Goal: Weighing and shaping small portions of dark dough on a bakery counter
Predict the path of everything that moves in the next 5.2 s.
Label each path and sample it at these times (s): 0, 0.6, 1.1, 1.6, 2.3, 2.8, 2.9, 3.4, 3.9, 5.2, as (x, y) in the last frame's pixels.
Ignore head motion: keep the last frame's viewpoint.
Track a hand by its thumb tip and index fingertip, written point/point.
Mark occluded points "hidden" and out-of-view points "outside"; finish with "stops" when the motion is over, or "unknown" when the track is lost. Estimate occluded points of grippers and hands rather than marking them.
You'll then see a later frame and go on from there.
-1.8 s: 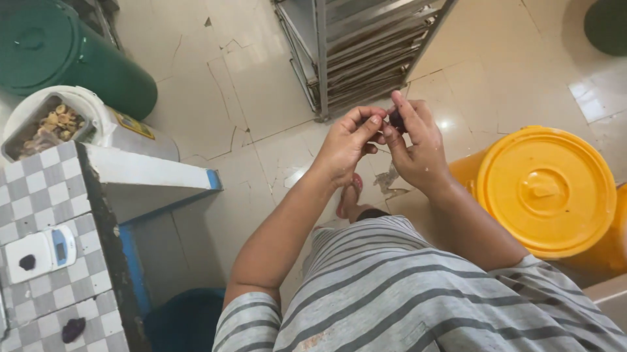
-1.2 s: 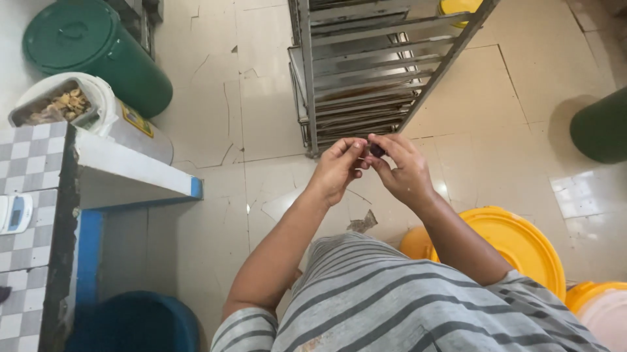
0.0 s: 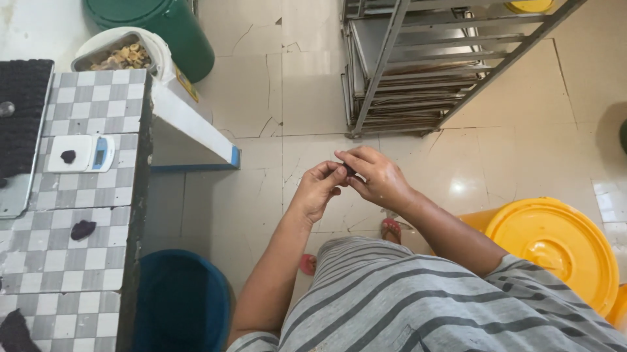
dark dough portion: (349, 169) (293, 183) (194, 152) (112, 126) (53, 149) (66, 143) (72, 135) (63, 89) (35, 119) (66, 145)
small dark dough ball: (68, 156) (68, 156) (68, 156) (68, 156) (68, 156) (68, 156) (68, 156) (68, 156) (68, 156) (40, 93)
tiny dark dough scrap: (333, 172) (273, 191) (206, 206) (93, 180) (55, 233) (54, 240) (58, 237) (46, 216) (53, 192) (57, 193)
left hand: (346, 168)/(345, 169) (272, 192)/(271, 194) (206, 209)/(207, 207) (96, 183)/(94, 181) (60, 235)/(58, 237) (59, 240)/(57, 241) (60, 239)/(61, 237) (31, 214)/(39, 214) (46, 191)/(41, 188) (61, 196)/(51, 192)
right hand: (344, 174)/(340, 155) (282, 189)/(280, 180) (228, 169)/(241, 184) (109, 139)/(91, 125) (56, 153)/(38, 151) (63, 152)/(47, 143) (55, 128)/(56, 135) (53, 96)/(48, 91) (31, 129)/(14, 125) (32, 105)/(25, 103)

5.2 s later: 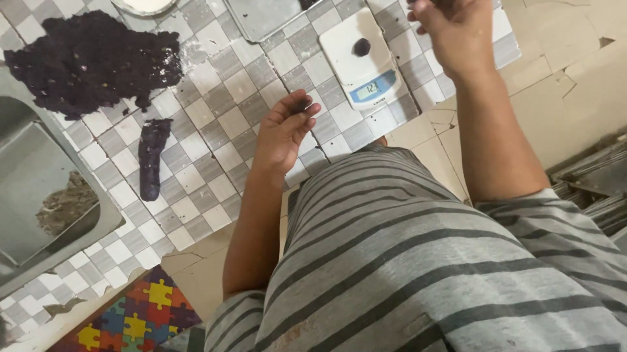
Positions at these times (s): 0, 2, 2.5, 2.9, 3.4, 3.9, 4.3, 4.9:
dark dough portion: (362, 47) (362, 47) (362, 47) (362, 47) (339, 105) (330, 126) (417, 44) (330, 73)
small dark dough ball: (443, 5) hidden hidden hidden (355, 29) stops
tiny dark dough scrap: (307, 106) (267, 133) (275, 139) (274, 146) (288, 138) (304, 130) (277, 119) (282, 153)
left hand: (307, 115)/(304, 95) (256, 129)/(266, 124) (267, 134)/(272, 130) (270, 145)/(272, 139) (303, 133)/(306, 133) (302, 134)/(303, 132) (276, 133)/(275, 124) (277, 145)/(278, 148)

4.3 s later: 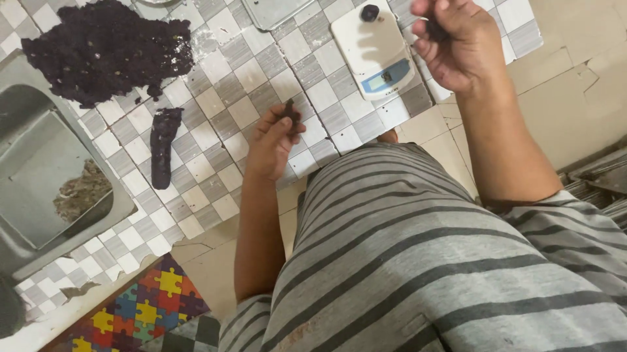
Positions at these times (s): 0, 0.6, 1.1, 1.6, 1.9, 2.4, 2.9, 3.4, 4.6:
dark dough portion: (436, 28) (344, 60) (312, 77) (312, 77) (312, 77) (312, 77) (309, 72) (350, 71) (355, 35)
small dark dough ball: (369, 13) (369, 13) (392, 11) (415, 10) (420, 19) (404, 37) (373, 31) (373, 31) (456, 9)
tiny dark dough scrap: (289, 107) (293, 142) (285, 140) (287, 133) (296, 131) (290, 144) (279, 152) (276, 144) (277, 132)
left hand: (288, 121)/(287, 112) (289, 133)/(289, 136) (279, 132)/(285, 130) (279, 124)/(284, 119) (289, 120)/(294, 117) (280, 134)/(284, 129) (271, 145)/(276, 139) (282, 153)/(275, 135) (282, 137)/(275, 125)
right hand: outside/(436, 10) (330, 71)/(328, 59) (385, 29)/(357, 10) outside/(407, 10) (425, 3)/(418, 10) (389, 44)/(382, 30) (323, 87)/(304, 78) (341, 53)/(338, 64) (451, 1)/outside

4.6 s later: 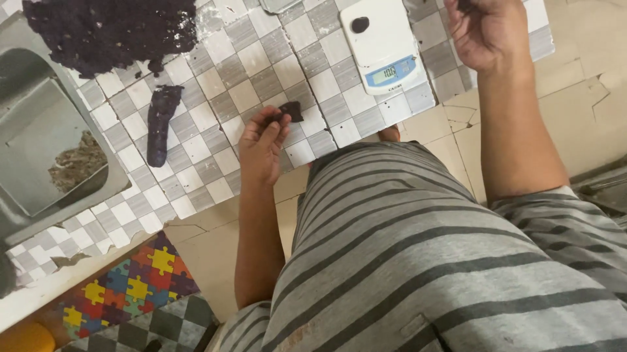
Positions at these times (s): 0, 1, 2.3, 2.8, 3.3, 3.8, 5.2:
small dark dough ball: (464, 5) hidden (376, 27) (376, 27) (376, 27) (337, 95) (375, 24)
tiny dark dough scrap: (273, 118) (273, 133) hidden hidden hidden hidden hidden
left hand: (278, 124)/(272, 111) (282, 133)/(279, 122) (295, 120)/(295, 97) (285, 59)/(268, 33) (305, 42)/(272, 19) (333, 91)/(334, 85) (306, 109)/(303, 74)

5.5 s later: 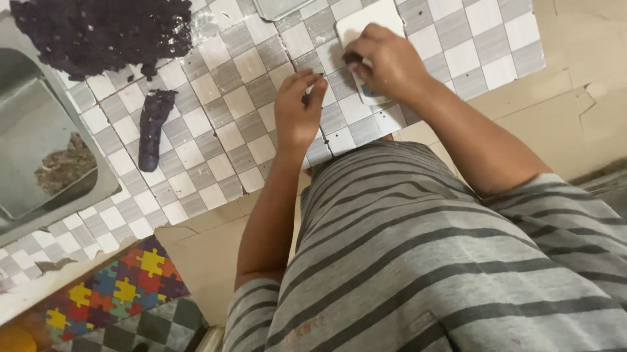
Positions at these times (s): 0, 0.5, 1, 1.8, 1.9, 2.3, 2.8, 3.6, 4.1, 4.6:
small dark dough ball: (352, 58) (377, 53) (396, 23) hidden hidden hidden hidden hidden hidden hidden
dark dough chunk: (307, 99) (307, 99) (307, 99) (307, 99) (307, 99) (316, 41) (356, 72) (390, 39) (374, 77) (375, 62)
left hand: (322, 82)/(322, 77) (341, 79)/(339, 78) (324, 86)/(310, 84) (302, 64)/(261, 22) (317, 107)/(287, 74) (324, 49)/(310, 38) (343, 82)/(343, 74) (323, 103)/(301, 68) (366, 88)/(362, 84) (323, 119)/(311, 95)
right hand: (355, 66)/(350, 55) (373, 55)/(370, 53) (398, 32)/(383, 14) outside unknown

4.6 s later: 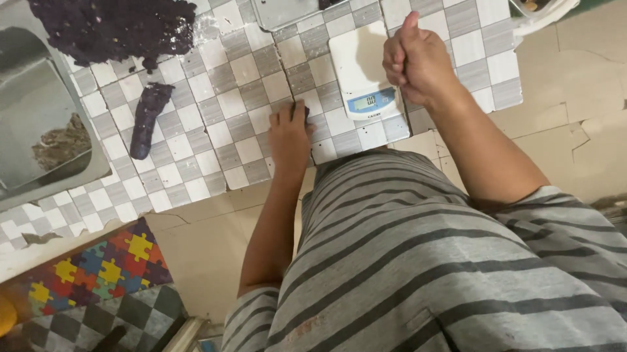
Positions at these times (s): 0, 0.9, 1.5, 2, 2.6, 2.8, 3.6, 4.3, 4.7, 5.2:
dark dough chunk: (358, 80) (366, 61) (366, 61) (366, 61) (364, 60) (364, 60) (342, 114) (350, 85) (356, 66) (356, 66)
dark dough remnant: (302, 111) (317, 111) (275, 118) (273, 128) (280, 138) (277, 140) (259, 125) (269, 141) (283, 133) (272, 127)
small dark dough lump: hidden (340, 91) (418, 71) (381, 48) (356, 29) (348, 39) (348, 39) (349, 43) (285, 134) (307, 126)
left hand: (310, 127)/(301, 103) (330, 105)/(321, 101) (281, 122)/(278, 108) (279, 136)/(274, 121) (286, 145)/(281, 129) (289, 145)/(283, 129) (275, 124)/(279, 122) (269, 131)/(274, 132) (282, 130)/(286, 128) (274, 127)/(276, 128)
right hand: (411, 16)/(402, 62) (329, 100)/(323, 90) (425, 44)/(415, 56) (374, 45)/(370, 44) (343, 48)/(348, 19) (350, 70)/(363, 25) (323, 119)/(315, 110) (349, 59)/(357, 42) (281, 133)/(280, 129) (303, 125)/(297, 121)

